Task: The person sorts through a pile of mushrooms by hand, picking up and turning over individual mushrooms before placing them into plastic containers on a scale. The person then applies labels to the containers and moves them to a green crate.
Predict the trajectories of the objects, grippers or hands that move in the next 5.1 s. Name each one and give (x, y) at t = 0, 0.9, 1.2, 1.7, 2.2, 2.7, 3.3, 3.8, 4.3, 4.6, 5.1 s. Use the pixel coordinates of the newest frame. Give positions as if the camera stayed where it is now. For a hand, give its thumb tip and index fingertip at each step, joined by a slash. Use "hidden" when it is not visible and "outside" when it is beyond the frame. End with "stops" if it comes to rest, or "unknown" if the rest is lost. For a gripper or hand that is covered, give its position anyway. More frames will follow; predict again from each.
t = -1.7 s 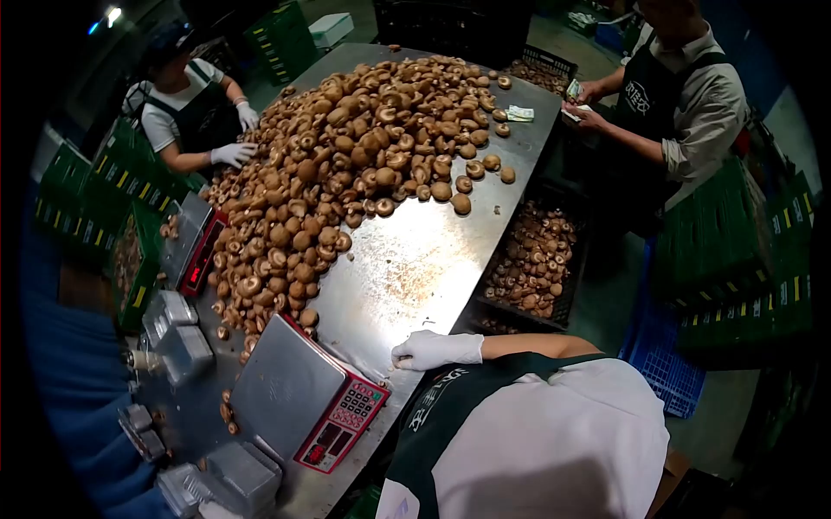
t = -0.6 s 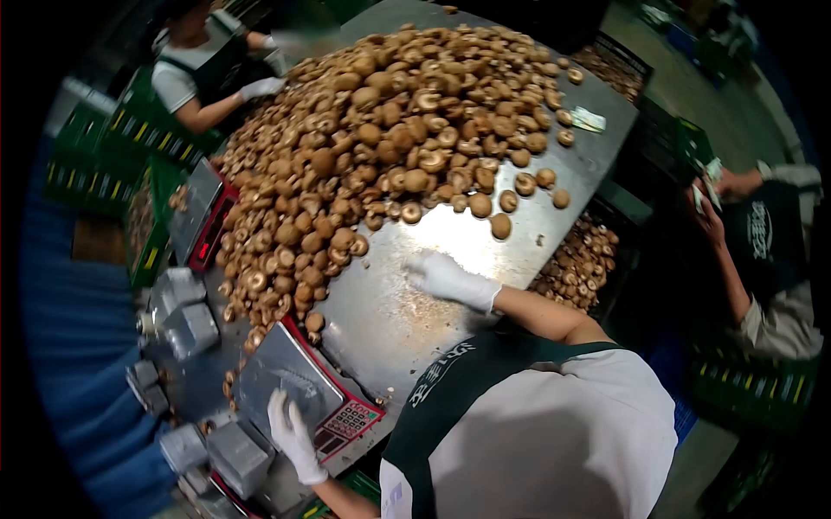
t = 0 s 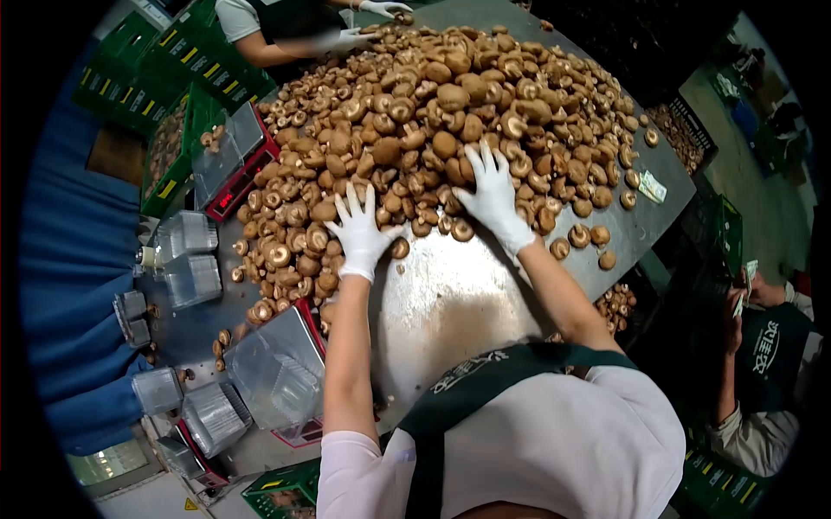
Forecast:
banded stack of green and white labels: (652, 187) (652, 187) (652, 187) (652, 187) (652, 187) (652, 187) (646, 183) (644, 186) (609, 237) (528, 289) (502, 311)
left hand: (401, 230)/(369, 189) (434, 331)/(421, 310) (426, 332)/(403, 307) (423, 303)/(397, 270) (414, 323)/(383, 293) (440, 316)/(418, 283) (440, 318)/(418, 283) (440, 318)/(417, 283) (440, 315)/(420, 282) (460, 329)/(439, 296) (464, 343)/(445, 312)
right hand: (458, 191)/(468, 149) (443, 325)/(428, 301) (468, 305)/(463, 280) (434, 233)/(428, 200) (445, 306)/(435, 288) (469, 292)/(463, 269) (645, 192)/(657, 171) (645, 202)/(650, 177) (633, 239)/(602, 217) (565, 286)/(511, 267) (530, 308)/(479, 294)

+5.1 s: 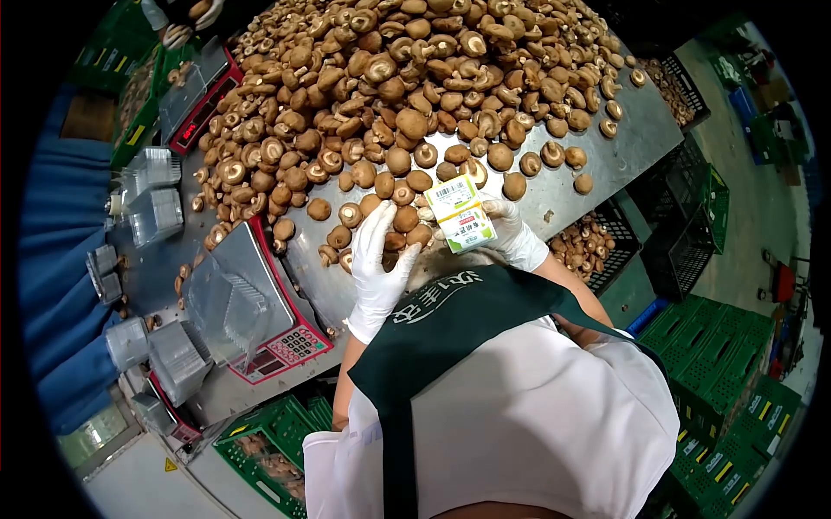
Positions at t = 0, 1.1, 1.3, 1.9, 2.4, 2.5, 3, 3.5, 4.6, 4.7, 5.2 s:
banded stack of green and white labels: (460, 213) (442, 197) (448, 181) (427, 203) (407, 210) (406, 207) (407, 186) (417, 165) (377, 153) (361, 136) (316, 165)
banded stack of green and white labels: hidden (411, 237) (400, 230) (416, 243) (402, 228) (400, 225) (380, 226) (379, 224) (319, 189) (302, 176) (313, 188)
left hand: (416, 247)/(393, 208) (411, 245)/(403, 233) (391, 240)/(376, 219) (398, 233)/(400, 221) (396, 229)/(391, 214) (395, 227)/(389, 210) (374, 229)/(352, 204) (371, 231)/(362, 216) (321, 208)/(319, 194) (313, 196)/(315, 177) (317, 179)/(316, 166)
right hand: (490, 204)/(433, 192) (468, 207)/(432, 183) (469, 198)/(439, 167) (422, 230)/(416, 167) (431, 221)/(421, 183) (431, 215)/(423, 194) (435, 186)/(432, 175) (431, 179)/(438, 175) (391, 155)/(394, 161) (378, 135)/(375, 143) (328, 171)/(328, 170)

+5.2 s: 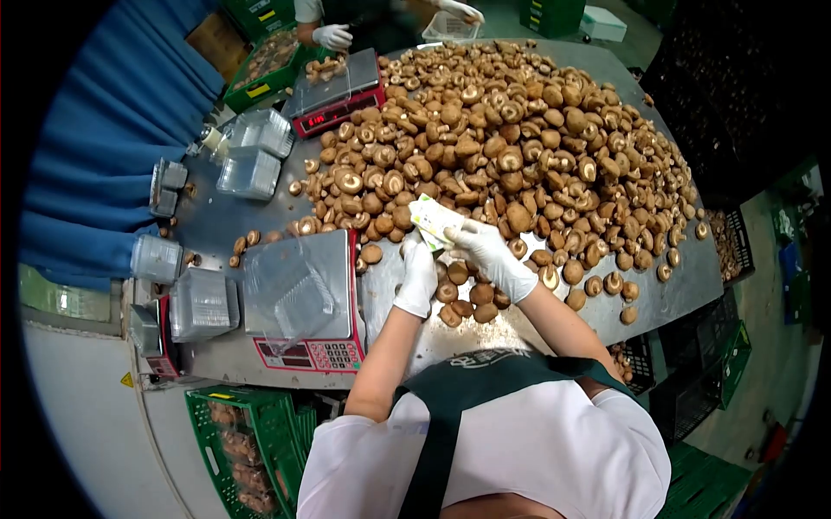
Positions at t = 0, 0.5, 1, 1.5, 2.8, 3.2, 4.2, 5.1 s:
banded stack of green and white labels: (438, 218) (431, 73) (443, 76) hidden hidden hidden hidden hidden
banded stack of green and white labels: (430, 236) (426, 81) (428, 87) (429, 93) hidden hidden hidden hidden
large brown mushroom: hidden hidden hidden hidden (475, 259) (475, 259) (478, 250) (493, 259)
round brown mushroom: hidden hidden hidden (409, 252) (409, 252) (409, 252) (409, 252) (456, 245)
left hand: (431, 229)/(434, 218) (425, 219)/(425, 206) (413, 246)/(416, 237) (579, 398)/(616, 376) (426, 332)/(398, 295) (435, 303)/(408, 261) (412, 282)/(410, 273) (445, 253)/(449, 229)
right hand: (448, 228)/(444, 226) (438, 78)/(438, 82) (448, 66)/(465, 73) (586, 160)/(585, 156) (506, 301)/(522, 276) (496, 300)/(506, 273) (469, 255)/(472, 236) (487, 266)/(487, 247)

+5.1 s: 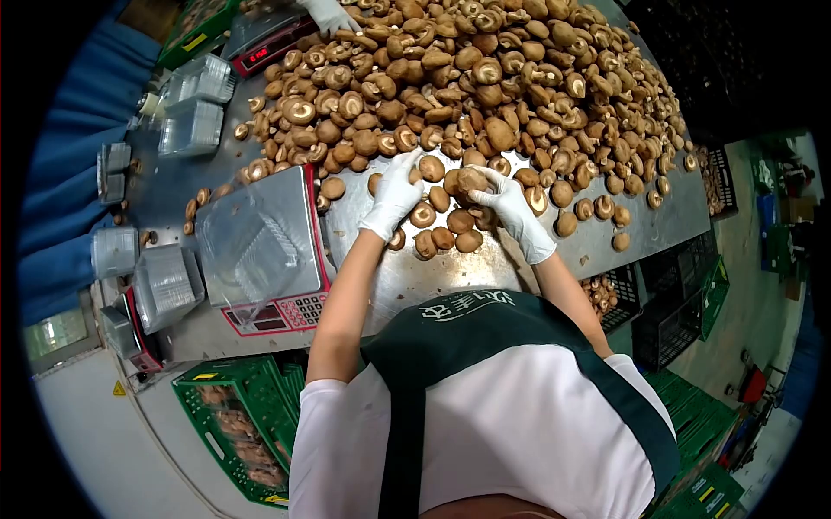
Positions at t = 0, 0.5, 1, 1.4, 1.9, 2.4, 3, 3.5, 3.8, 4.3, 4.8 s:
large brown mushroom: (474, 182) (460, 171) (474, 206) (486, 236) hidden hidden hidden hidden hidden hidden hidden
round brown mushroom: (430, 167) (415, 163) (434, 202) hidden hidden hidden hidden hidden hidden hidden hidden
brown mushroom with pale underside: hidden hidden hidden hidden (483, 214) (474, 208) (462, 201) (546, 265) hidden hidden hidden
round brown mushroom: hidden hidden hidden hidden hidden hidden (453, 186) (453, 186) (453, 186) (453, 186) (438, 202)
left hand: (418, 178)/(421, 151) (402, 166)/(420, 162) (415, 199)/(428, 179) (399, 199)/(404, 182) (428, 222)/(438, 196) (418, 240)/(413, 215) (392, 227)/(395, 215) (445, 235)/(437, 203) (447, 240)/(453, 212) (444, 235)/(436, 204) (456, 241)/(458, 212)
right hand: (469, 190)/(468, 168) (461, 180)/(461, 157) (457, 179)/(433, 185) (507, 225)/(483, 222) (576, 252)/(580, 239) (477, 193)/(472, 172) (463, 204)/(467, 190) (545, 269)/(529, 260) (600, 265)/(604, 253) (484, 237)/(497, 208) (513, 213)/(520, 195)

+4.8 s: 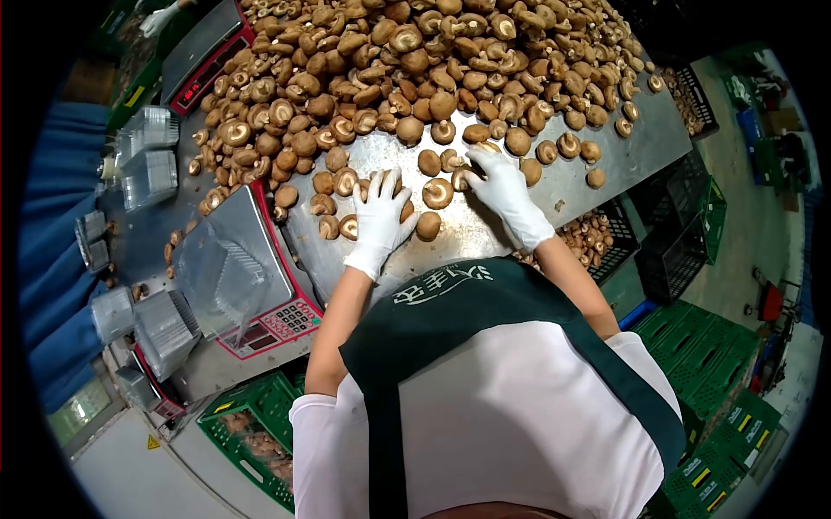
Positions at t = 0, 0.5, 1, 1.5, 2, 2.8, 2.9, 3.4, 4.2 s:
oval brown mushroom: (428, 162) (428, 162) (430, 161) (435, 185) (445, 177) (424, 179) stops
left hand: (416, 216)/(410, 186) (417, 186)/(409, 158) (439, 168)/(425, 151) (443, 186)/(440, 162) (449, 191)/(437, 173) (414, 195)/(407, 167) (413, 196)/(405, 169) (403, 197)/(395, 176) (427, 185)/(420, 161)
right hand: (464, 174)/(468, 153) (484, 157)/(469, 143) (464, 170)/(459, 165) (562, 202)/(551, 197) (554, 177)/(557, 164) (497, 161)/(489, 151) (498, 161)/(489, 152) (501, 136)/(498, 140) (473, 159)/(468, 165)

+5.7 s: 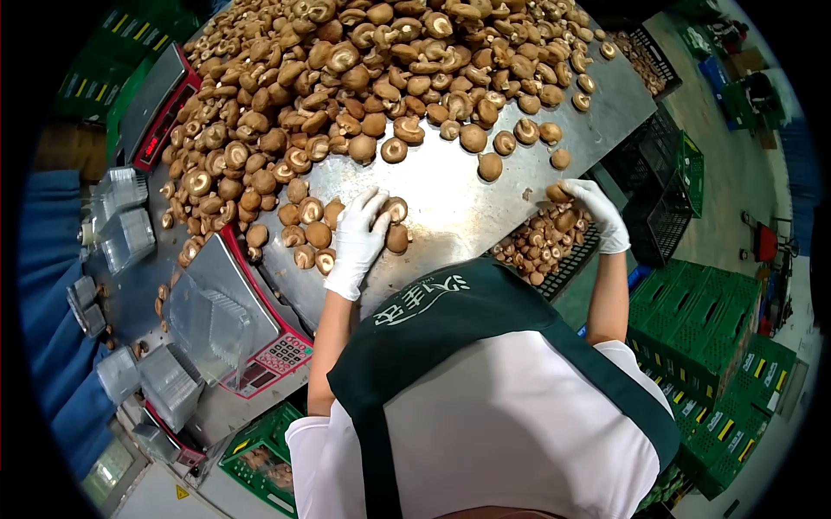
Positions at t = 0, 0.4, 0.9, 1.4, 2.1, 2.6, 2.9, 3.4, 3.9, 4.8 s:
round brown mushroom: (473, 138) (473, 138) (474, 142) (477, 156) (454, 183) (433, 191) (417, 214) (416, 212) hidden hidden
left hand: (388, 214)/(385, 194) (367, 214)/(363, 195) (369, 221)/(360, 201) (410, 236)/(399, 197) (379, 220)/(365, 192) (337, 233)/(308, 212) (357, 264)/(333, 239) (341, 227)/(302, 202) (344, 242)/(319, 220) (354, 222)/(337, 200)
right hand: (560, 184)/(552, 191) (501, 155)/(506, 143) (483, 151)/(484, 132) (489, 166)/(481, 143) (463, 178)/(451, 162) (440, 187)/(431, 174) (417, 205)/(412, 190) (365, 166)/(365, 127) (386, 191)/(379, 170) (349, 168)/(357, 142)

